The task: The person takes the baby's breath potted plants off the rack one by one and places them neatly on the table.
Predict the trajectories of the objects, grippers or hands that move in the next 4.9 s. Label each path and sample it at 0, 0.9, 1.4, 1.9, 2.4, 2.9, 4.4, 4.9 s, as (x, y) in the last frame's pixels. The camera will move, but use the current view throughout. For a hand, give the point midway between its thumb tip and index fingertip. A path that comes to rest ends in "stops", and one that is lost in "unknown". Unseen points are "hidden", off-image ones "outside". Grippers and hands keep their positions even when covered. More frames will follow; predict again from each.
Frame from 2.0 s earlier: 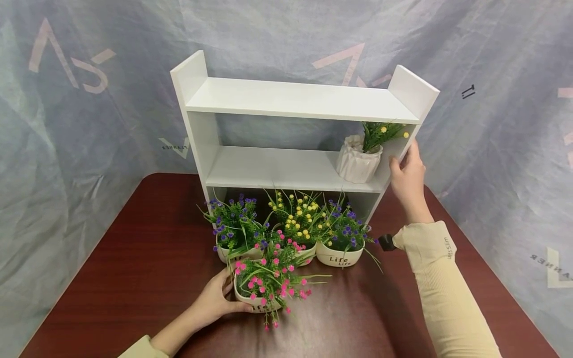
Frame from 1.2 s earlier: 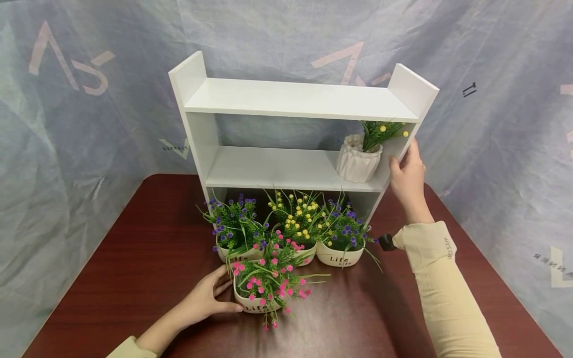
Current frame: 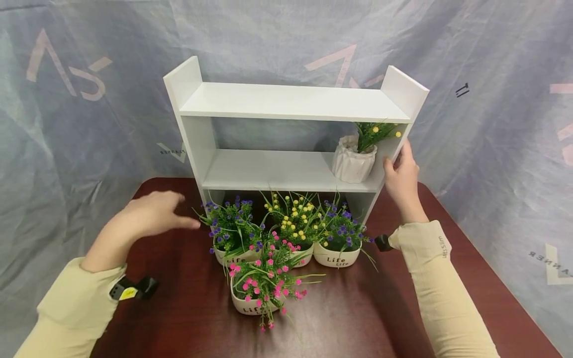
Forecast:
white ribbed pot with yellow flowers: (355, 156) (355, 156) (355, 156) (355, 156) (355, 156) (355, 156) (341, 156) (340, 158)
left hand: (195, 212) (194, 145) (193, 146) (195, 150) stops
right hand: (392, 143) (392, 144) (392, 144) (391, 143) (404, 147) (381, 148) (356, 153) (345, 160)

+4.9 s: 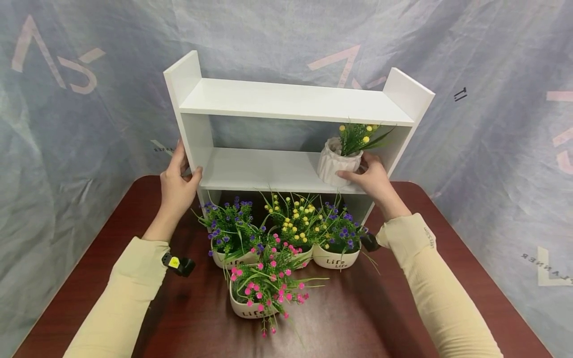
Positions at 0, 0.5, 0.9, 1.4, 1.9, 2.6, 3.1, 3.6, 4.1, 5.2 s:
white ribbed pot with yellow flowers: (341, 159) (341, 161) (342, 163) (343, 165) (347, 170) (347, 174) (350, 185) (352, 205) (348, 231) (342, 271)
right hand: (346, 161) (349, 161) (346, 165) (345, 172) (348, 176) (350, 190) (354, 203) (359, 214) (356, 241) (347, 278)

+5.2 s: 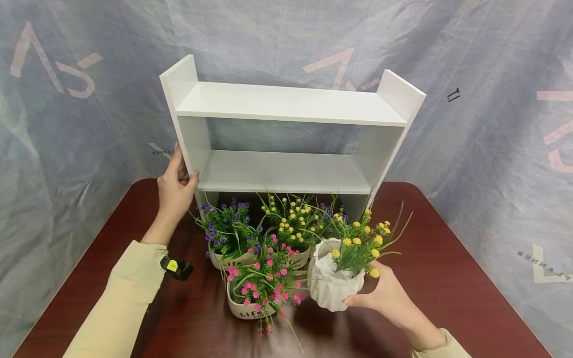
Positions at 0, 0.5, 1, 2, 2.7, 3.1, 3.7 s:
white ribbed pot with yellow flowers: (338, 271) (333, 282) (329, 290) (320, 285) stops
right hand: (343, 277) (339, 283) (342, 290) (333, 285) (328, 291) (333, 294) unknown

